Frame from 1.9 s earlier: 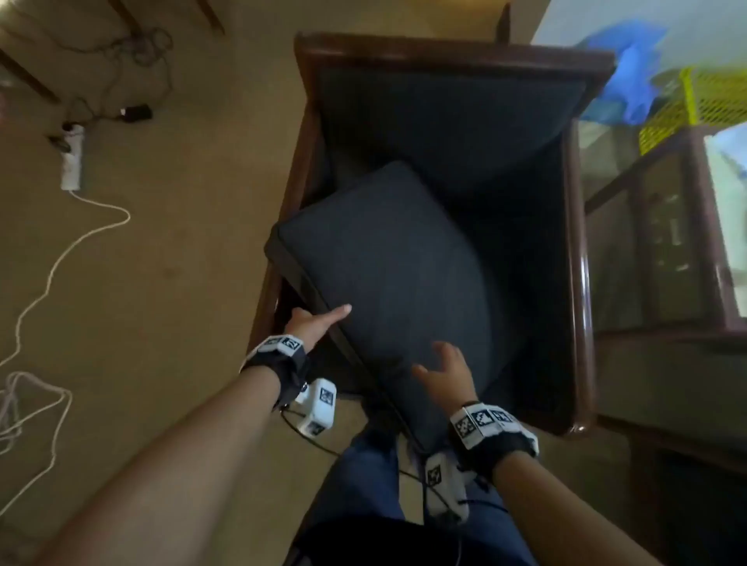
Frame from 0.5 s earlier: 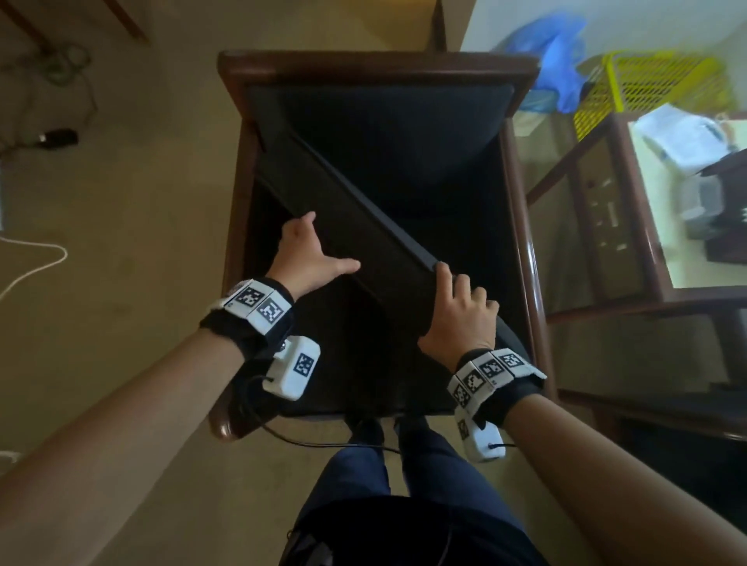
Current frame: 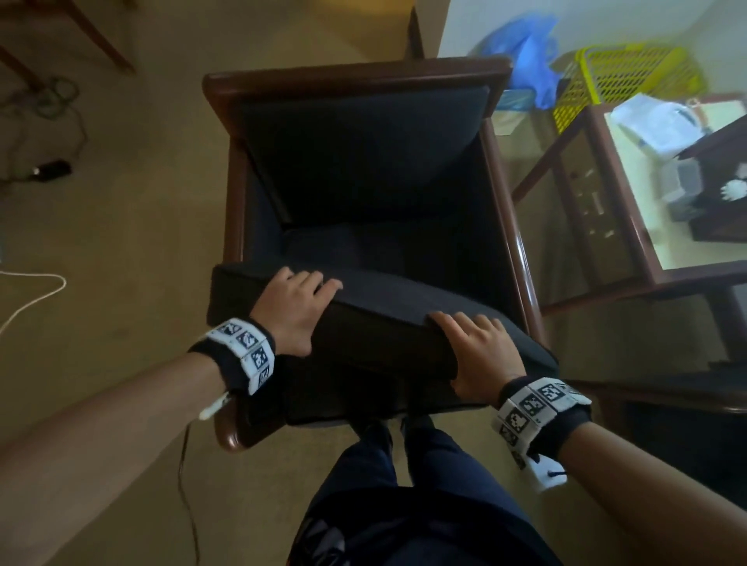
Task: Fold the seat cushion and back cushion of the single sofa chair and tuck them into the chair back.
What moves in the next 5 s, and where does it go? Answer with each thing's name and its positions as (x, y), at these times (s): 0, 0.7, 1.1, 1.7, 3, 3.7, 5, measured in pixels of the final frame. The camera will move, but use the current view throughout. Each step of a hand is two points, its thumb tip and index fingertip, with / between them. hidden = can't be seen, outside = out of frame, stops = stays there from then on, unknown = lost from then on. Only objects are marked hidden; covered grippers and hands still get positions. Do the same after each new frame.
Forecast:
dark grey back cushion: (376, 327) (381, 311) (374, 324) (387, 375) (375, 227) (372, 122) (360, 153)
left hand: (313, 349)/(333, 285) (307, 347)/(268, 293) (226, 303)/(226, 317) (251, 359)/(260, 376) (264, 262)/(252, 254) (263, 111)/(235, 114) unknown
right hand: (436, 379)/(432, 314) (453, 290)/(467, 242) (513, 239)/(527, 253) (539, 297)/(550, 323) (498, 233)/(496, 241) (472, 101)/(488, 110) unknown

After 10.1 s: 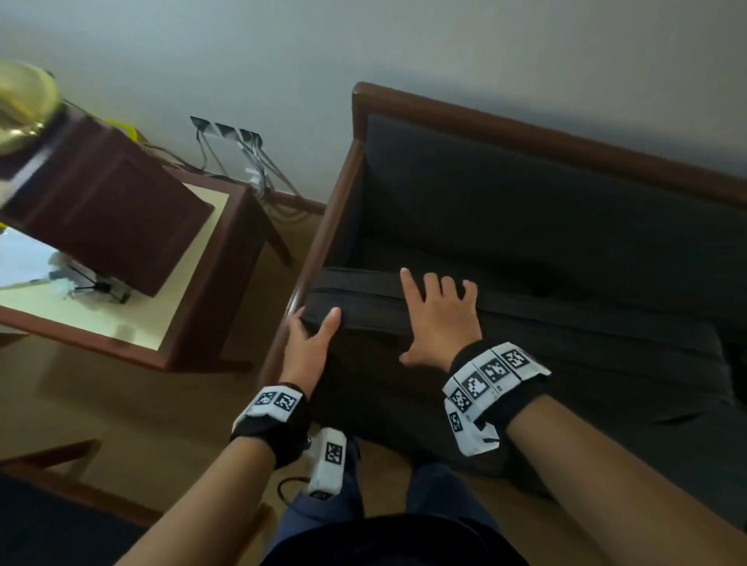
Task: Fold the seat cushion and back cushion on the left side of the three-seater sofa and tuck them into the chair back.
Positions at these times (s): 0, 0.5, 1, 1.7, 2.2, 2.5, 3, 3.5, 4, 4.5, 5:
dark grey back cushion: (502, 362) (520, 404) (468, 306) (511, 325) (524, 318) (570, 324) (590, 362) (517, 330) (432, 324) (431, 338) (439, 334)
left hand: (339, 308)/(311, 305) (316, 376)/(305, 316) (335, 343)/(337, 228) (561, 366)/(569, 263) (472, 343)/(425, 238) (504, 344)/(479, 235) (487, 379)/(514, 295) (542, 363)/(573, 290) (476, 362)/(483, 289) (291, 259)/(276, 266) (314, 245)/(294, 259)
right hand: (399, 358)/(408, 269) (392, 378)/(400, 333) (506, 386)/(570, 283) (640, 308)/(672, 297) (705, 306)/(714, 301) (630, 286)/(647, 257) (664, 354)/(678, 314) outside (627, 346)/(635, 338) (639, 342)/(620, 358) (638, 358)/(626, 356)

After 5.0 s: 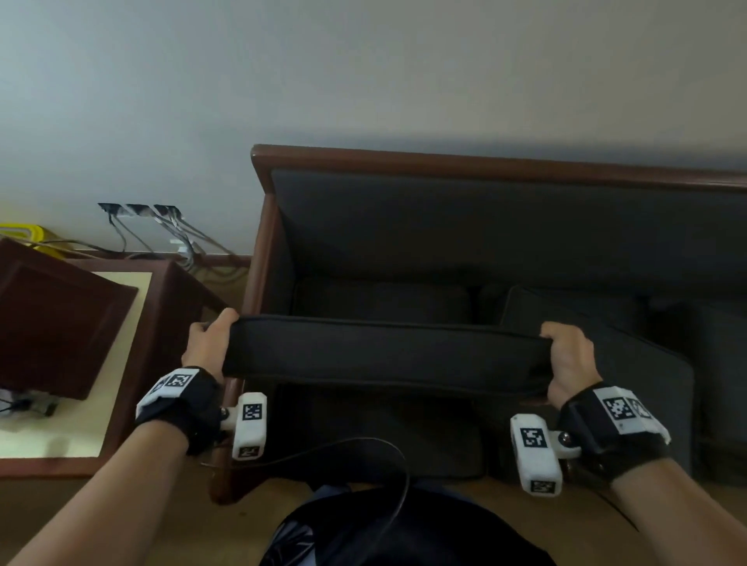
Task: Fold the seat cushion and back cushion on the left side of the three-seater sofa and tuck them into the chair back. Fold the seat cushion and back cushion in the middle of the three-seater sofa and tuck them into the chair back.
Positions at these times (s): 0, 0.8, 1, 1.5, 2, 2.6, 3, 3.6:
dark grey back cushion: (388, 356) (399, 272) (393, 240) (387, 239) (372, 237) stops
left hand: (235, 307)/(221, 324) (300, 231)/(264, 222) (304, 190)/(273, 188) (301, 188)/(269, 175) unknown
right hand: (536, 335)/(533, 335) (500, 246)/(535, 251) (494, 200)/(527, 210) (502, 190)/(531, 206) unknown

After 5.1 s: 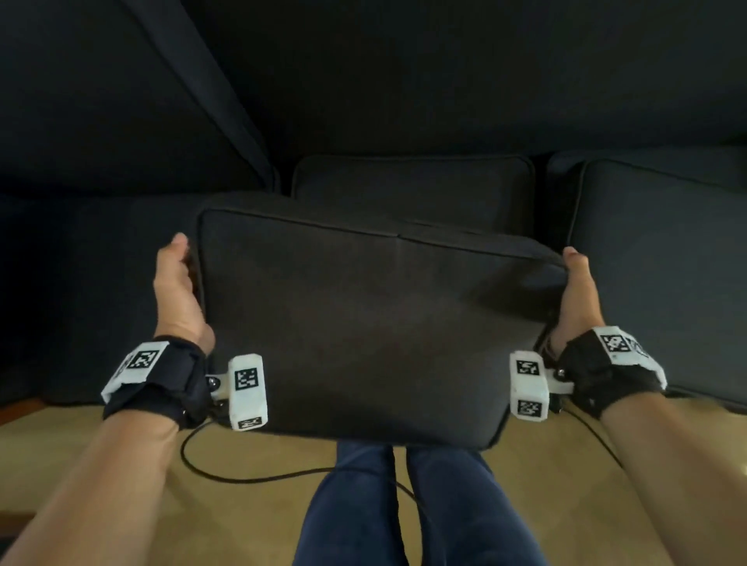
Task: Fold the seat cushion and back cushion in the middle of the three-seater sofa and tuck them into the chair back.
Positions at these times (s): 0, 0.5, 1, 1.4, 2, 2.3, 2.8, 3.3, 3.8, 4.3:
dark grey back cushion: (376, 327) (398, 308) (415, 283) (382, 309) (162, 379) outside (154, 323) (250, 324) (385, 382) (376, 376)
left hand: (185, 233)/(220, 236) (132, 292)/(149, 289) (135, 272)/(154, 279) (134, 313)/(148, 293) (69, 450)/(32, 326) outside (162, 405)/(49, 199) (30, 451)/outside (300, 449)/(200, 160) (338, 403)/(319, 268)
right hand: (594, 267)/(582, 281) (688, 231)/(690, 272) (375, 273)/(414, 200) (241, 356)/(219, 243) (198, 452)/(154, 332) unknown

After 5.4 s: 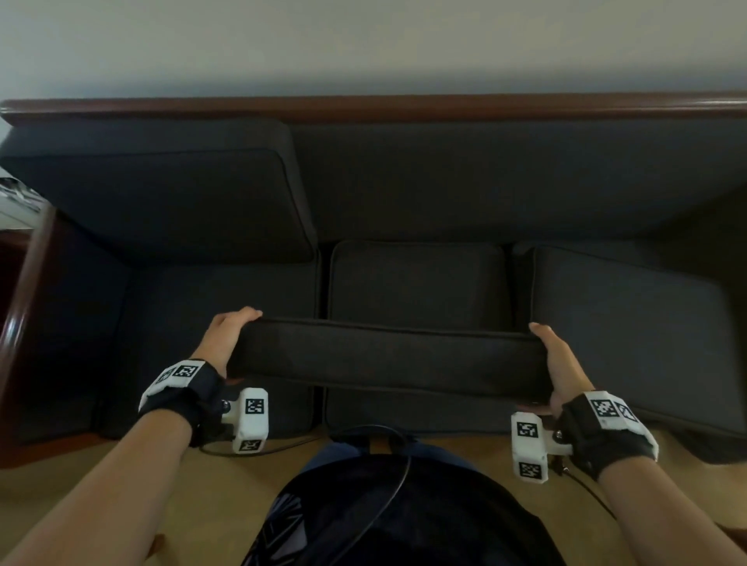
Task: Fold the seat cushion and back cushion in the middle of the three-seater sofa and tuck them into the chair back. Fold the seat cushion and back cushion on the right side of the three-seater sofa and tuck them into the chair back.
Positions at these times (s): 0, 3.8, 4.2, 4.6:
dark grey back cushion: (391, 359) (324, 209) stops
dark grey back cushion: (636, 338) (636, 338) (635, 335) (611, 337)

